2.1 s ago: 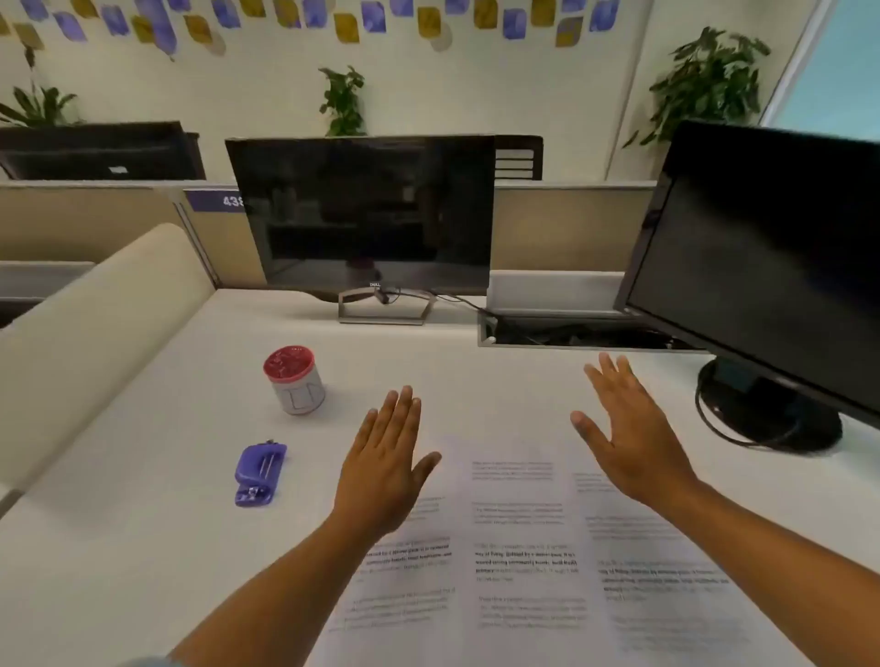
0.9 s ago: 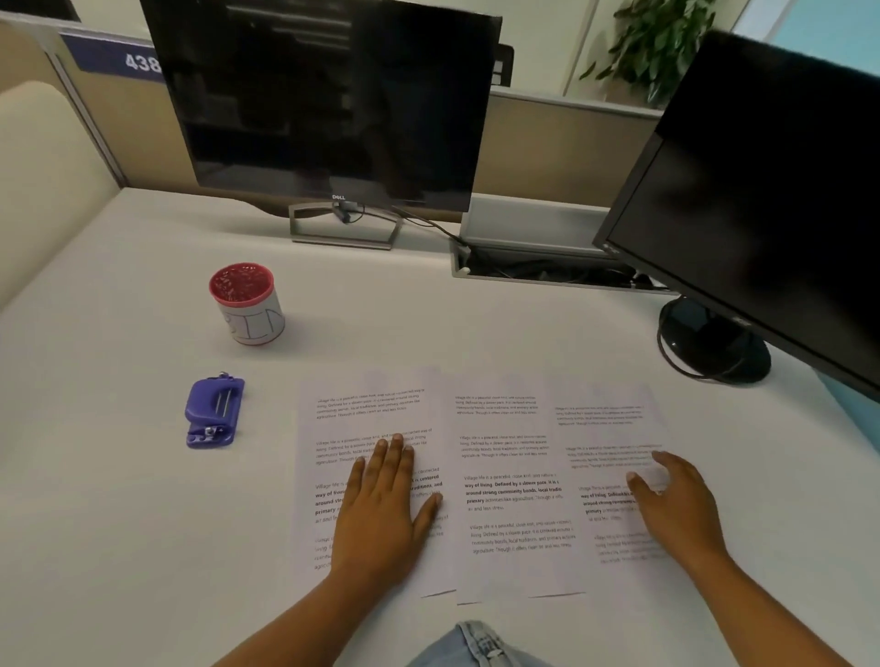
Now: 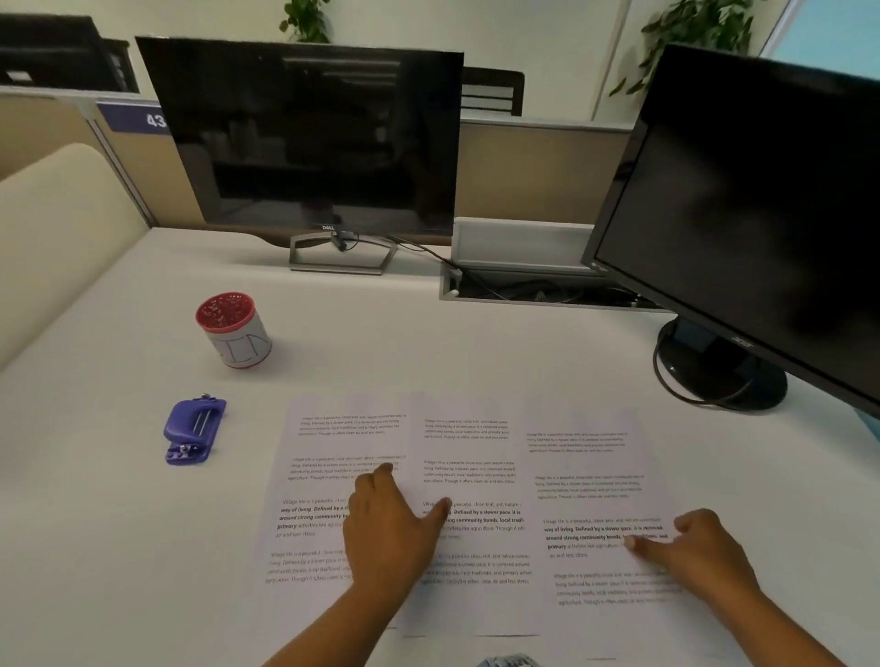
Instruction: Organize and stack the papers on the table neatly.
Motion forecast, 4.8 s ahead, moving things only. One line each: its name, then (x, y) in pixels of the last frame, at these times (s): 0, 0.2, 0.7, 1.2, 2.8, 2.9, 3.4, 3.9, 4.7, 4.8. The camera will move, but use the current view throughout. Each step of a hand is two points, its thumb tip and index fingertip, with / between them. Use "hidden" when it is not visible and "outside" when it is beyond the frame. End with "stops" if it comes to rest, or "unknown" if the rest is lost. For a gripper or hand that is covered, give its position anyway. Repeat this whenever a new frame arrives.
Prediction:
printed paper sheet: (600, 520) (599, 518) (597, 520) (598, 515) (452, 478) (454, 475) (456, 464) (461, 465) (466, 405) (463, 428)
printed paper sheet: (474, 509) (473, 505) (472, 507) (469, 498) (354, 471) (357, 462) (357, 405) (365, 393) (346, 369) (342, 375)
printed paper sheet: (338, 512) (338, 512) (338, 512) (338, 512) (318, 494) (319, 489) (337, 387) hidden hidden hidden
left hand: (449, 494)/(390, 461) (457, 516)/(390, 475) (452, 519)/(406, 492) (426, 482)/(436, 484) (341, 516)/(285, 503) (332, 512)/(293, 506) (381, 482)/(384, 469) (350, 436)/(397, 446) (381, 431)/(392, 418) (386, 431)/(393, 419)
right hand: (623, 535)/(678, 529) (640, 526)/(694, 516) (627, 549)/(681, 536) (656, 532)/(667, 537) (495, 496)/(493, 476) (496, 495)/(494, 475) (502, 485)/(495, 465) (509, 487)/(507, 457) (524, 440)/(520, 402) (520, 442)/(517, 411)

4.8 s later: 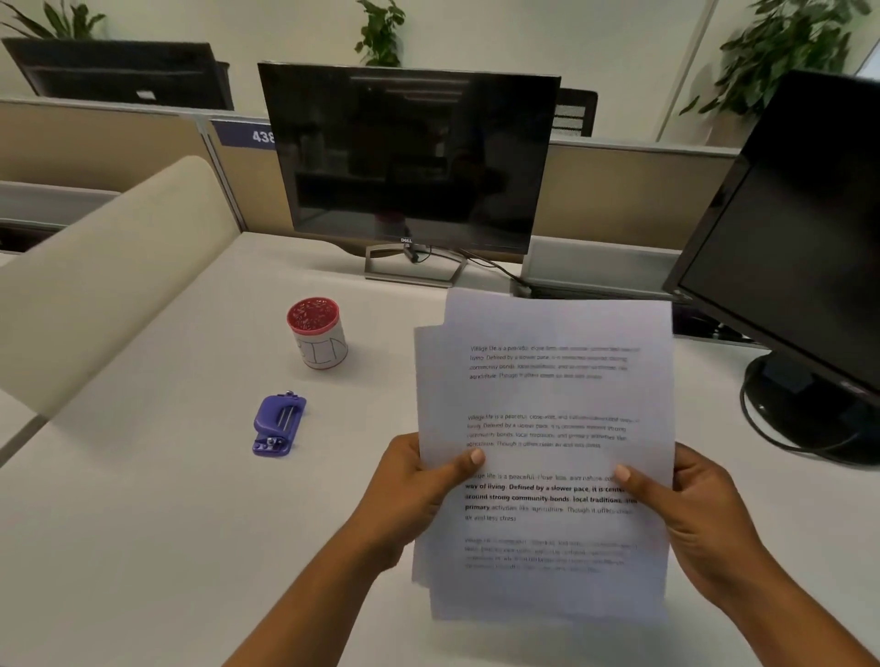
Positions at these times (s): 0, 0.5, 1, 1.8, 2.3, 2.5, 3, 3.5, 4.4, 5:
printed paper sheet: (553, 451) (557, 460) (560, 457) (564, 453) (533, 446) (489, 424) (506, 455) (545, 481) (549, 416) (546, 390)
left hand: (485, 447)/(488, 435) (495, 446)/(490, 404) (503, 422)/(499, 380) (491, 433)/(504, 414) (483, 446)/(486, 434) (467, 435)/(460, 417) (418, 419)/(424, 395) (434, 463)/(438, 450) (415, 427)/(429, 403) (438, 417)/(444, 391)
right hand: (619, 473)/(613, 439) (611, 473)/(607, 437) (622, 447)/(632, 389) (615, 460)/(621, 437) (585, 499)/(618, 440) (598, 524)/(632, 486) (599, 510)/(593, 477) (656, 482)/(641, 462) (643, 451)/(644, 428) (619, 427)/(625, 401)

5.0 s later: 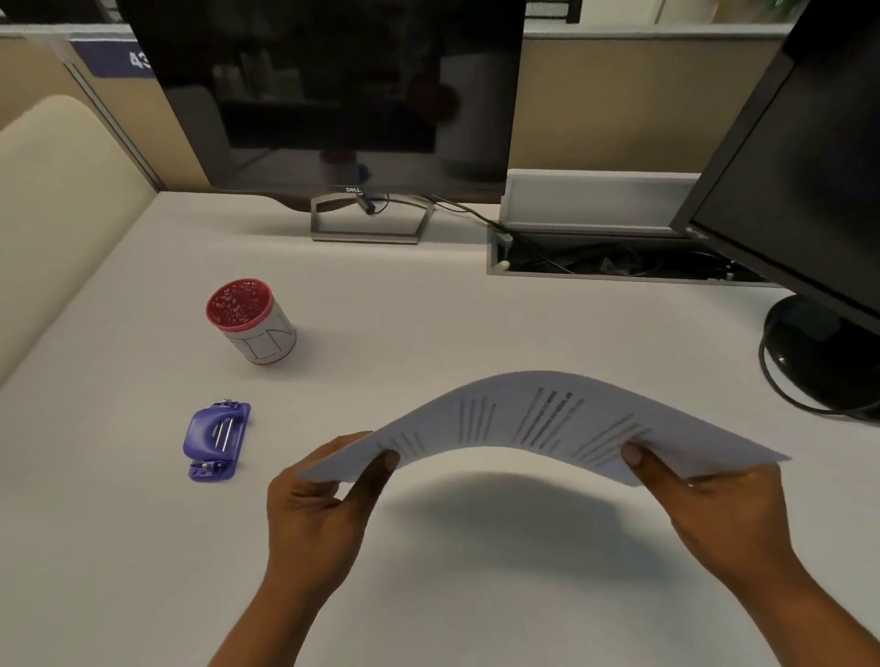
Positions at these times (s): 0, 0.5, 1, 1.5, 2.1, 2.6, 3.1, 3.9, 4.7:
printed paper sheet: (529, 415) (520, 416) (489, 415) (568, 400) (541, 458) (527, 438) (543, 412) (548, 420) (499, 406)
left hand: (389, 457)/(388, 433) (413, 445)/(409, 432) (419, 470)/(422, 452) (397, 448)/(381, 390) (458, 433)/(444, 377) (460, 425)/(460, 400) (436, 384)/(439, 360) (466, 428)/(465, 399) (446, 423)/(455, 419)
right hand: (629, 458)/(639, 428) (606, 448)/(606, 419) (591, 461)/(583, 447) (620, 446)/(610, 401) (633, 485)/(592, 447) (588, 461)/(587, 427) (604, 435)/(616, 423) (593, 447)/(598, 416) (569, 471)/(614, 395)

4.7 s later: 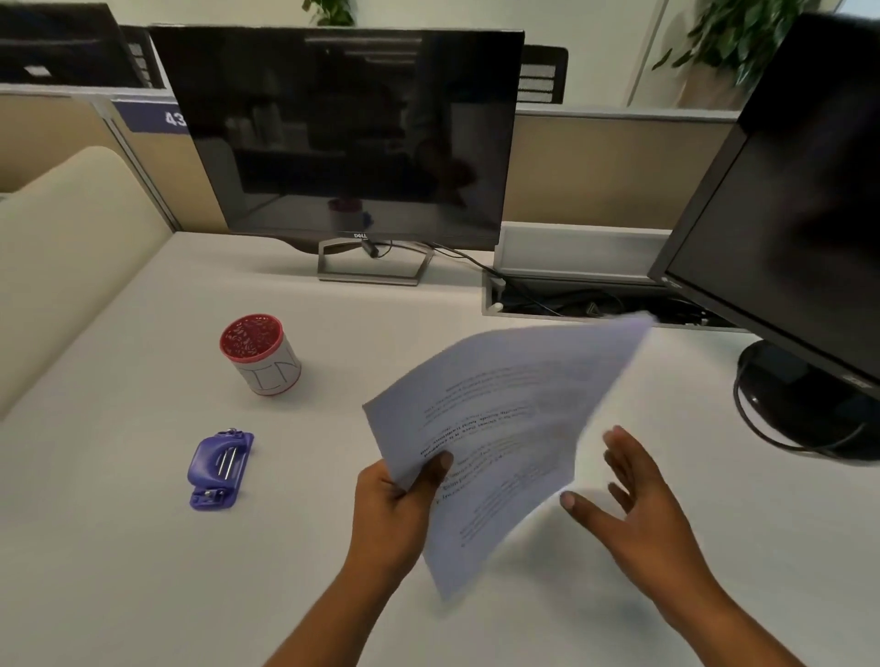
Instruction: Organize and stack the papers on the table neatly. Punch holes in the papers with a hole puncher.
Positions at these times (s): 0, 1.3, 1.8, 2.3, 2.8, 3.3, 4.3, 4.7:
printed paper sheet: (495, 433) (510, 480) (467, 507) (526, 478) (568, 494) (566, 502) (549, 521) (539, 521)
purple hole puncher: (220, 469) (220, 469) (220, 469) (220, 469) (220, 469) (228, 473) (396, 520) (418, 524)
left hand: (446, 449)/(455, 445) (406, 500)/(404, 468) (398, 479)/(403, 469) (416, 493)/(422, 476) (186, 455)/(184, 457) (221, 444)/(206, 481) (390, 493)/(371, 526) (411, 492)/(392, 528)
right hand: (560, 498)/(600, 427) (623, 499)/(624, 486) (615, 489)/(670, 446) (587, 503)/(578, 482) (625, 519)/(616, 504) (625, 524)/(619, 510) (609, 532)/(600, 515) (604, 526)/(593, 510)

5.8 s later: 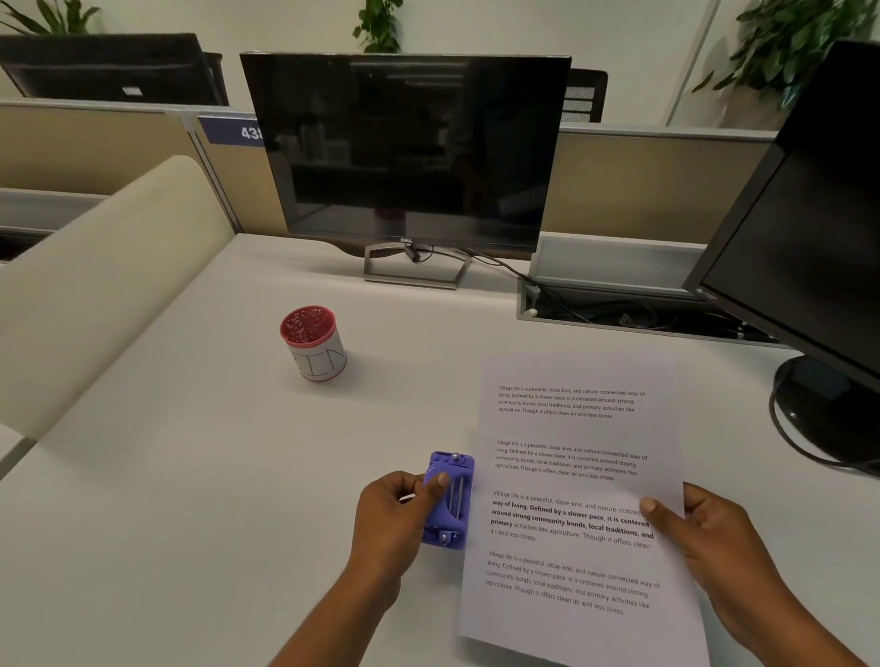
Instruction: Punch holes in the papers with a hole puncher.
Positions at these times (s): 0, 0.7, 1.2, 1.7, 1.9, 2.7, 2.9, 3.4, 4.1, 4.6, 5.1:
printed paper sheet: (575, 502) (579, 499) (577, 499) (576, 497) (569, 500) (567, 506) (569, 507) (565, 504) (566, 502) (583, 501) (596, 496)
purple hole puncher: (445, 499) (451, 502) (451, 506) (454, 502) (460, 504) (458, 499) (460, 503) (459, 501) (461, 499) (451, 501) (397, 481)
left hand: (442, 472)/(429, 503) (446, 473)/(434, 507) (444, 478)/(432, 510) (452, 479)/(441, 506) (459, 481)/(448, 504) (461, 481)/(458, 472) (465, 485)/(457, 475) (461, 489)/(459, 479) (473, 487)/(462, 478) (447, 470)/(436, 471) (383, 456)/(398, 466)
right hand: (643, 502)/(632, 486) (643, 501)/(632, 488) (642, 501)/(632, 488) (641, 498)/(631, 486) (635, 500)/(624, 484) (634, 505)/(618, 487) (634, 506)/(620, 488) (630, 507)/(616, 489) (632, 509)/(614, 490) (650, 508)/(636, 489) (661, 507)/(646, 490)

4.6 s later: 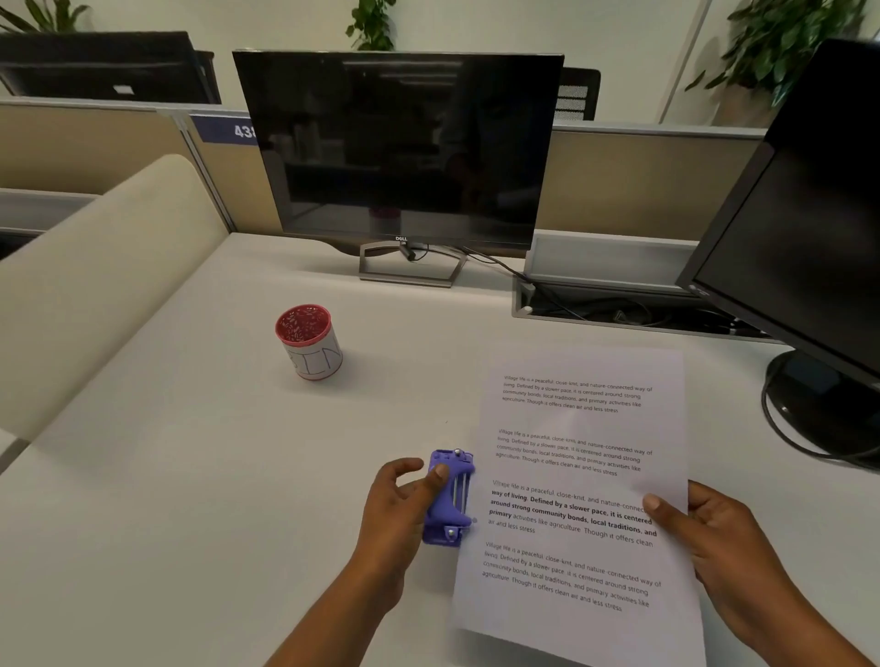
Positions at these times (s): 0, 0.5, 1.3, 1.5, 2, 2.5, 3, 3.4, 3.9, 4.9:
printed paper sheet: (579, 495) (591, 490) (594, 484) (603, 488) (600, 506) (614, 502) (692, 485) (693, 488) (715, 439) (694, 420)
purple hole puncher: (448, 496) (394, 478) (271, 448) stops
left hand: (443, 466)/(433, 467) (380, 453)/(394, 463) (267, 421)/(262, 447) (265, 422)/(257, 449) (380, 448)/(379, 447) (534, 494)/(537, 505) (566, 496)/(586, 485) (574, 480)/(590, 460) (615, 426)/(624, 424) (623, 405)/(613, 413)
right hand: (644, 500)/(631, 482) (655, 500)/(640, 483) (657, 493)/(644, 477) (666, 499)/(654, 482) (670, 530)/(656, 509) (702, 567)/(689, 542) (777, 571)/(774, 551) (769, 553)/(775, 537) (806, 475)/(809, 459) (761, 423)/(774, 407)

